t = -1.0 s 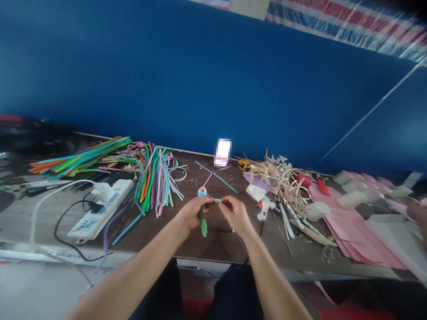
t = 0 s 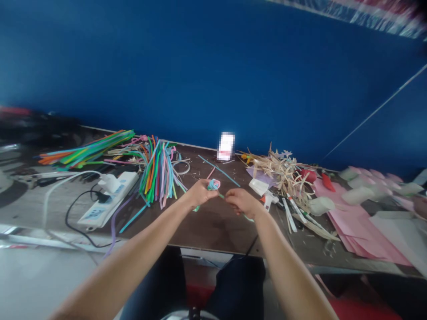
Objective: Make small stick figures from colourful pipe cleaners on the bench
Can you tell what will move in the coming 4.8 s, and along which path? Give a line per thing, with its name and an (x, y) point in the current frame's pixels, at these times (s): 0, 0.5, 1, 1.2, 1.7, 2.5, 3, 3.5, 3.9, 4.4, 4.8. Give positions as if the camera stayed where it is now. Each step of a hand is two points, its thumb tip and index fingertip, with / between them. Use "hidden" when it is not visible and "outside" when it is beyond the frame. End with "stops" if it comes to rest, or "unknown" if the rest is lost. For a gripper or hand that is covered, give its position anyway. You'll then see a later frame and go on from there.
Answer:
green pipe cleaner figure with blue and pink head: (209, 191) (209, 198) (207, 197) (206, 198) (208, 198) (205, 201) (205, 204) stops
light green pipe cleaner piece: (239, 209) (255, 209) (236, 216) (236, 217) (238, 215) (232, 220) (227, 225) (224, 210) (226, 211) (223, 213) (226, 215)
white hot glue gun: (269, 198) (269, 198) (269, 198) (269, 198) (269, 198) (269, 198) (269, 198) (270, 198) (259, 192) (251, 187) (251, 187)
right hand: (227, 199)/(227, 202) (228, 195)/(227, 195) (227, 191)/(225, 194) (226, 193)/(224, 196) (227, 192)/(228, 194) (221, 195)/(220, 196) (220, 196)/(218, 198) (259, 203)/(262, 204) (254, 198)/(258, 198) (283, 209)/(287, 203) (308, 216)/(305, 210)

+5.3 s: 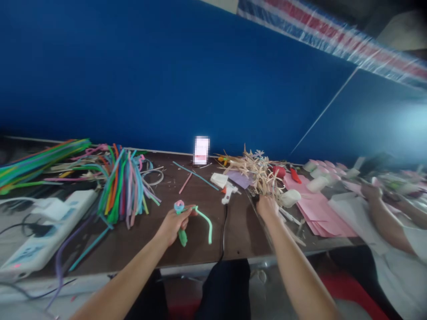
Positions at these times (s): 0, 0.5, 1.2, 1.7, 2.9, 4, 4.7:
light green pipe cleaner piece: (209, 221) (200, 210) (196, 188) (211, 197) (196, 188) (196, 184) (192, 181)
black-handled scissors: hidden (259, 199) (210, 216) (206, 213) (201, 214) (201, 215) (249, 219)
right hand: (258, 200)/(258, 199) (257, 190)/(258, 194) (215, 224)/(218, 218) (211, 222)/(215, 215) (205, 223)/(209, 220) (202, 222)/(210, 217) (249, 222)/(255, 224)

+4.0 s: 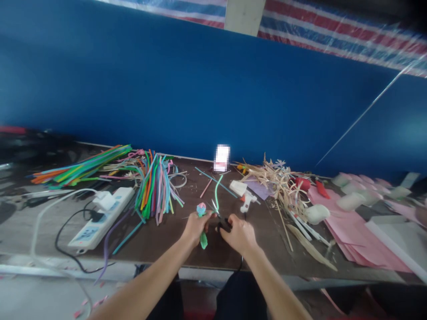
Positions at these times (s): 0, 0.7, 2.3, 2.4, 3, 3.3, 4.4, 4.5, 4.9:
white hot glue gun: (248, 199) (248, 199) (250, 196) (250, 197) (250, 209) (238, 215) (269, 207) (269, 204) (255, 197)
black-handled scissors: (222, 220) (269, 231) hidden hidden (275, 231) stops
right hand: (221, 228)/(229, 224) (269, 234)/(275, 238) (245, 199)/(247, 205) unknown

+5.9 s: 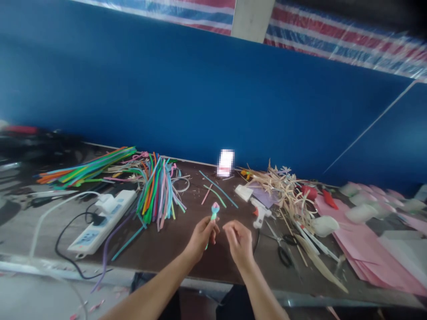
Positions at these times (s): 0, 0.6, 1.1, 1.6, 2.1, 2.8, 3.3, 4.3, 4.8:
green pipe cleaner figure with blue and pink head: (213, 220) (208, 220) (210, 222) (211, 229) (213, 234) (208, 227) (204, 226) (215, 226) (215, 228)
light green pipe cleaner piece: (216, 193) (216, 193) (216, 193) (216, 193) (216, 193) (216, 193) (207, 190) (229, 245) (231, 248)
left hand: (216, 220)/(218, 222) (210, 215)/(214, 216) (213, 216)/(217, 217) (218, 225)/(219, 234) (219, 229)/(218, 239) (211, 221)/(212, 227) (206, 219)/(205, 219) (216, 222)/(216, 224) (216, 221)/(215, 226)
right hand: (227, 224)/(226, 233) (207, 238)/(209, 245) (210, 238)/(210, 249) (229, 223)/(229, 216) (218, 229)/(214, 223) (222, 201)/(219, 198) (209, 190)/(208, 190) (220, 224)/(220, 228) (220, 225)/(221, 228)

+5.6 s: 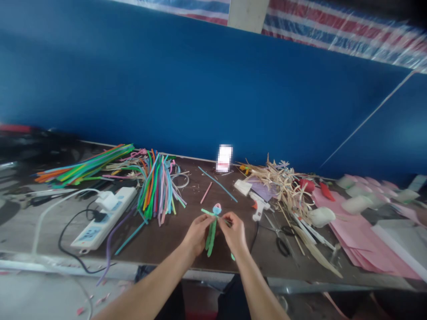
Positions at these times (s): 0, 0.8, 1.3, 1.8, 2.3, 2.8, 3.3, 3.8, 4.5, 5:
light green pipe cleaner piece: (231, 240) (233, 234) (235, 236) (237, 238) (242, 235) (241, 233) (234, 230) (238, 232) (239, 232) (225, 214)
right hand: (220, 219)/(222, 223) (218, 220)/(219, 227) (220, 220)/(217, 224) (215, 226)/(210, 216) (219, 226)/(212, 216) (219, 225)/(212, 217) (219, 217)/(219, 221) (218, 221)/(212, 220) (219, 225)/(213, 217) (223, 214)/(221, 216)

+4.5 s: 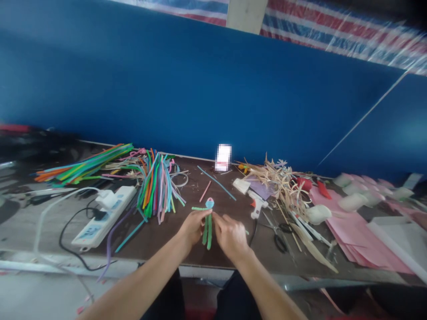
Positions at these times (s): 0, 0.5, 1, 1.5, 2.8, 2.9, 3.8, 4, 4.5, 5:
green pipe cleaner figure with blue and pink head: (209, 217) (209, 218) (208, 220) (208, 216) (202, 211) stops
light green pipe cleaner piece: (237, 228) (224, 212) hidden hidden (220, 212) (220, 212) hidden hidden hidden (219, 210)
white hot glue gun: (258, 202) (258, 202) (258, 202) (258, 202) (260, 202) (257, 203) (228, 219) (228, 219) (228, 219) (265, 211)
left hand: (213, 210)/(209, 216) (214, 212)/(212, 216) (214, 216)/(211, 219) (212, 210)/(209, 214) (202, 205)/(204, 207) (203, 206)/(204, 207) (208, 207)/(208, 210) (208, 206)/(209, 210) (208, 206)/(208, 210) (204, 205)/(204, 207)
right hand: (218, 223)/(212, 215) (222, 212)/(220, 214) (221, 211)/(221, 214) (220, 220)/(216, 224) (257, 204)/(260, 209) unknown

